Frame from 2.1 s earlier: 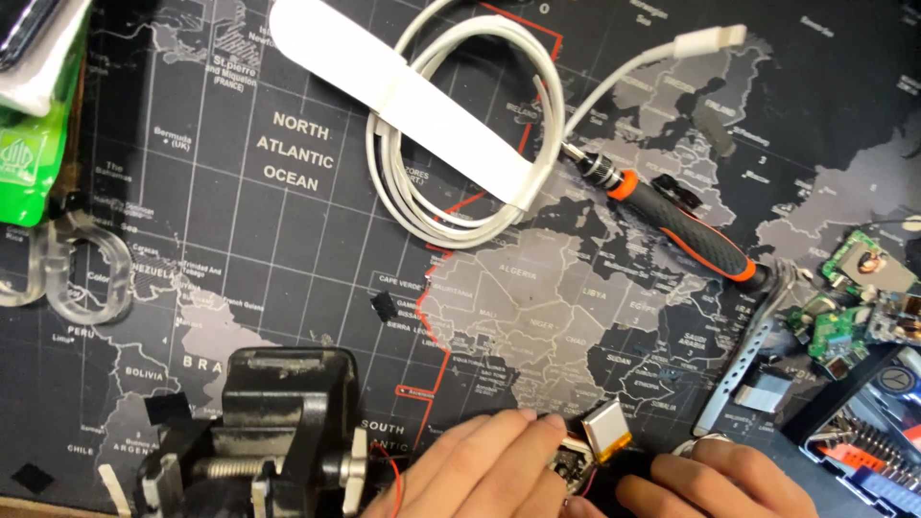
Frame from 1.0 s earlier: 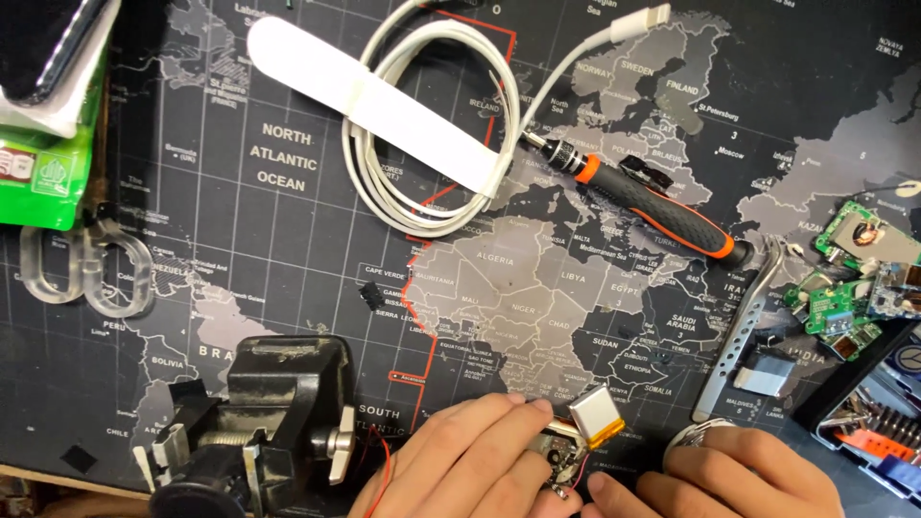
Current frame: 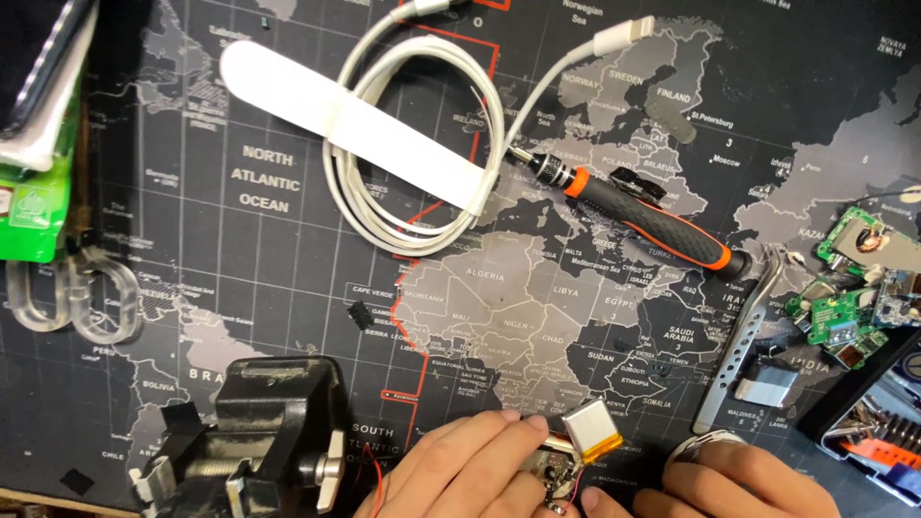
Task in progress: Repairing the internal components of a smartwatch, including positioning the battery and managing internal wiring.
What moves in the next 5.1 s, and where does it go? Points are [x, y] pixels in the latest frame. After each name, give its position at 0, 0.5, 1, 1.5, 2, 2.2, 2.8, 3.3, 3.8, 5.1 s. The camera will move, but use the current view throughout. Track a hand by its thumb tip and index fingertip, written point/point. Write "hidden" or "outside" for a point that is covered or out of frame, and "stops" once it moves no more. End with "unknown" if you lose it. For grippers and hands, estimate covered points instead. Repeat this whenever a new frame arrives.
left hand: [538, 480]/[533, 474] [539, 469]/[536, 486] [542, 467]/[535, 483] [546, 469]/[536, 482] [535, 469]/[535, 472] [539, 469]/[536, 474] [545, 471]/[539, 464] [551, 477]/[539, 462] [550, 483]/[534, 461] [559, 485]/[540, 480]
right hand: [664, 490]/[648, 478] [667, 505]/[647, 479] [659, 514]/[635, 484] [660, 508]/[639, 484] [656, 511]/[636, 484] [661, 511]/[641, 481] [671, 510]/[662, 474] [669, 512]/[658, 476] [663, 513]/[644, 480] [666, 501]/[651, 490]

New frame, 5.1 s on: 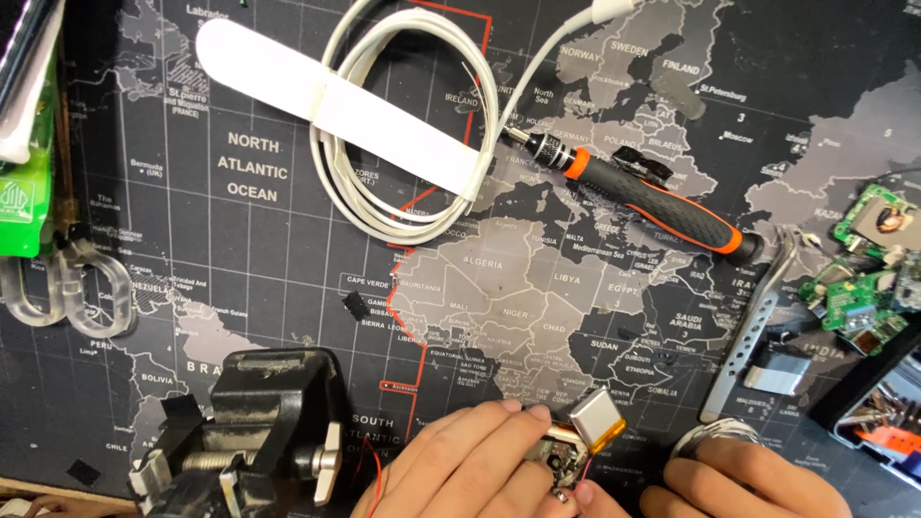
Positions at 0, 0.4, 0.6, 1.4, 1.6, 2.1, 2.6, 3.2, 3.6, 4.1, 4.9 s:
small silver battery with yellow tape: [597, 419] [597, 419] [597, 419] [597, 419] [597, 419] [613, 404] [613, 399] [611, 405] [609, 410] [591, 419] [591, 419]
opened smartwatch case: [560, 456] [569, 480] [565, 479] [553, 469] [553, 458] [560, 462] [562, 473] [536, 430] [517, 397] [506, 391] [506, 391]
white spool of solder wire: [714, 437] [714, 437] hidden hidden hidden hidden hidden hidden hidden [785, 494] [833, 517]
thin red wire: [380, 479] [380, 479] [380, 479] [380, 479] [380, 479] [380, 479] [380, 479] [380, 479] [380, 479] [380, 479] [351, 451]
left hand: [560, 478]/[542, 471] outside/[570, 477] outside/[589, 490] [556, 505]/[574, 496] [558, 490]/[565, 486] [564, 485]/[552, 492] [572, 491]/[561, 483] [565, 516]/[562, 513] outside outside outside
right hand: [672, 489]/[657, 478] outside/[644, 488] [665, 516]/[667, 490] outside outside [589, 505]/[598, 463] [586, 495]/[597, 465] [592, 475]/[589, 452] [584, 498]/[601, 437] [738, 485]/[766, 484] outside/[389, 514]

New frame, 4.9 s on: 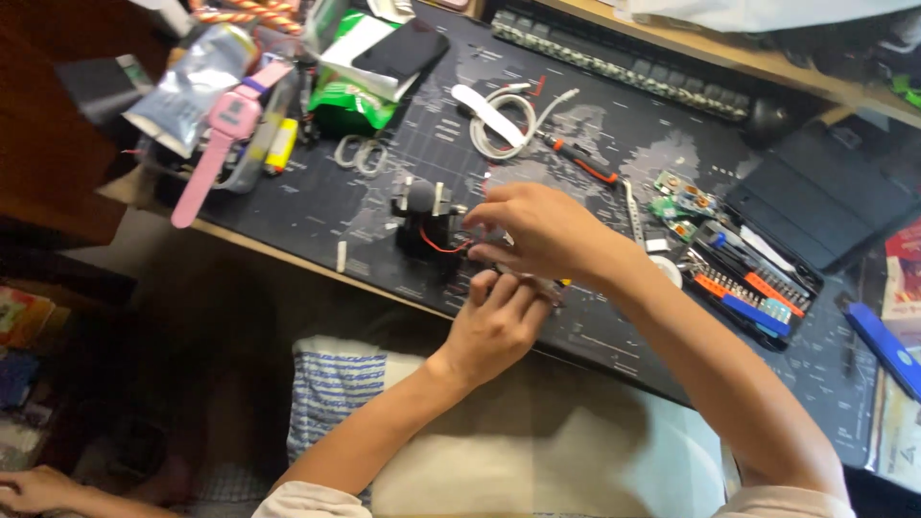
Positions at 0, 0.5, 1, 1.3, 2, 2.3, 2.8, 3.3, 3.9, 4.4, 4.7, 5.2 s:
small black bench vise: [426, 210] [426, 210] [426, 210] [426, 210] [473, 209] [480, 212] [468, 213] [458, 249] [463, 265] stops
thin red wire: [446, 250] [464, 238] [460, 239] [464, 258] [503, 277] [432, 242] [433, 179] [428, 227] [422, 291] [463, 338] [459, 328] [480, 323]
thin black wire: hidden hidden hidden hidden hidden hidden [556, 220] hidden hidden hidden [530, 324] [539, 319]
left hand: [539, 299]/[541, 306] [527, 304]/[526, 297] [491, 270]/[467, 256] [513, 291]/[511, 285] [550, 318]/[563, 311] [492, 244]/[499, 246] [477, 239]/[488, 184] [468, 253]/[435, 211] [469, 328]/[472, 315] [525, 363]/[534, 364] [527, 325]/[536, 323] [546, 305]/[548, 296]
right hand: [479, 247]/[478, 230] [489, 232]/[484, 232] [486, 249]/[488, 253] [548, 261]/[530, 250] [613, 295]/[604, 281] [584, 272]/[574, 253] [598, 238]/[592, 219] [599, 325]/[580, 296] [584, 321]/[580, 320] [570, 339]/[562, 329] [576, 327]/[570, 326] [583, 319]/[582, 316]

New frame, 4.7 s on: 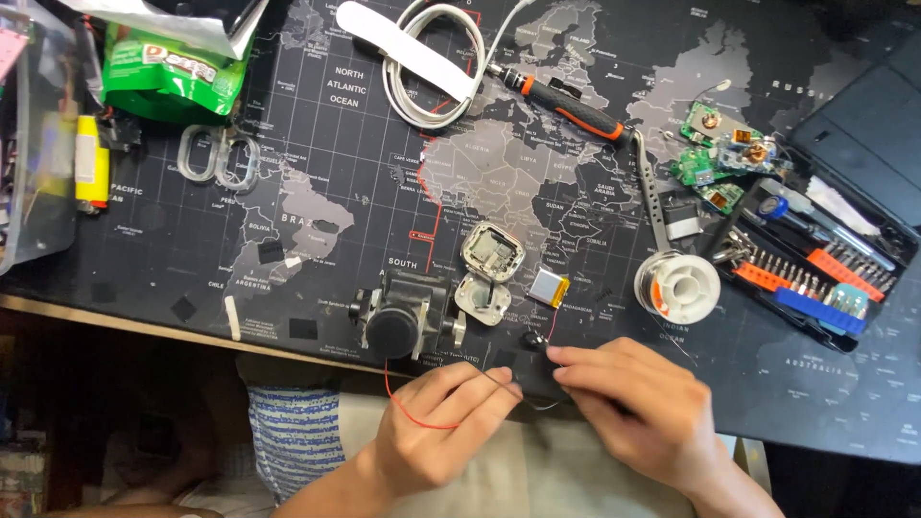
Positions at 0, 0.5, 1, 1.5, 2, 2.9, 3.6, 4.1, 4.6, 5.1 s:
small silver battery with yellow tape: [548, 288] [548, 288] [548, 288] [548, 288] [548, 288] hidden [571, 381] [567, 390] stops
thin red wire: [404, 413] [438, 389] [450, 384] [447, 375] [432, 381] [397, 376] hidden hidden [422, 385] [447, 352]
thin black wire: [504, 388] [517, 367] [512, 376] [506, 354] [510, 351] [482, 346] hidden hidden hidden [512, 339]
left hand: [498, 403]/[512, 387] [525, 349]/[527, 334] [537, 350]/[525, 353] [546, 341]/[528, 340] [540, 372]/[526, 332] [488, 386]/[510, 347] [472, 374]/[492, 335] [448, 376]/[477, 365] [548, 379]/[514, 346] [537, 350]/[536, 335]
right hand: [568, 382]/[560, 380] [578, 361]/[577, 358] [576, 358]/[572, 358] [586, 349]/[580, 350] [589, 360]/[583, 344] [570, 333]/[546, 307] [554, 408]/[572, 390] [544, 416]/[571, 354] [553, 346]/[543, 333] [563, 353]/[558, 344]

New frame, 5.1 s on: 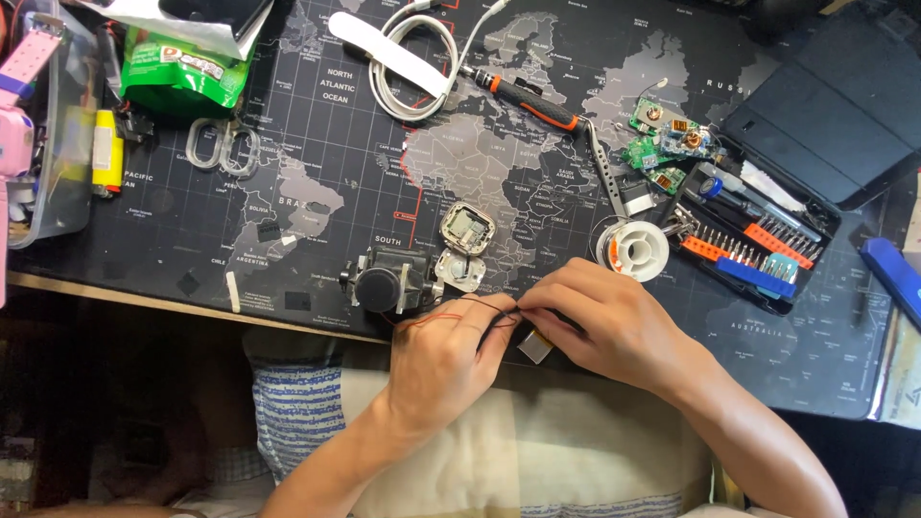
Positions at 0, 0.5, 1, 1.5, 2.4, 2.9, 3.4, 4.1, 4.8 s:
small silver battery with yellow tape: [535, 345] [538, 347] [546, 352] [551, 362] [536, 338] [529, 310] stops
thin red wire: [429, 318] [429, 319] [440, 313] [461, 303] [413, 337] [394, 355] [386, 385] [423, 362] [443, 358]
thin black wire: [486, 304] [492, 309] [513, 305] [529, 304] hidden hidden [539, 322] hidden hidden
left hand: [509, 314]/[507, 301] [513, 322]/[514, 306] [533, 336]/[519, 324] [547, 336]/[541, 325] [500, 319]/[487, 318] [491, 347]/[476, 338] [446, 426]/[483, 373] [422, 400]/[460, 383] [444, 398]/[463, 378]
right hand: [530, 313]/[526, 305] [562, 333]/[543, 323] [566, 361]/[566, 343] [583, 356]/[570, 355] [515, 367]/[558, 322] [526, 346]/[531, 297] [539, 339]/[528, 342] [545, 329]/[535, 324] [518, 316]/[507, 318]

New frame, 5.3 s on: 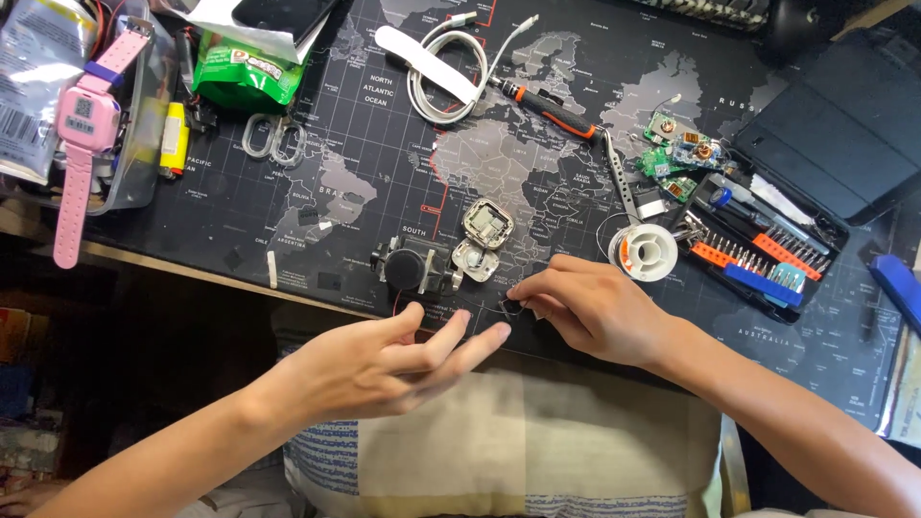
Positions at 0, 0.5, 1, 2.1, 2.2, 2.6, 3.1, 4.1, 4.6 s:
thin red wire: [426, 331] [420, 319] [413, 306] [423, 303] [431, 302] [461, 298] [501, 294] [483, 316] [493, 317]
thin black wire: hidden hidden [506, 302] [498, 318] [497, 320] [437, 310] [443, 340] [443, 330] [445, 298]
left hand: [416, 324]/[468, 339] [458, 339]/[454, 336] [495, 337]/[501, 334] [512, 373]/[504, 319] [522, 369]/[515, 324] [505, 332]/[502, 319] [516, 344]/[509, 325] [484, 333]/[488, 323] [497, 309]/[493, 300]
right hand: [529, 293]/[514, 296] [532, 294]/[516, 293] [535, 294]/[523, 289] [521, 357]/[518, 351] [527, 358]/[522, 355] [505, 362]/[519, 330] [531, 301]/[525, 289] [537, 299]/[526, 303] [548, 305]/[535, 304]

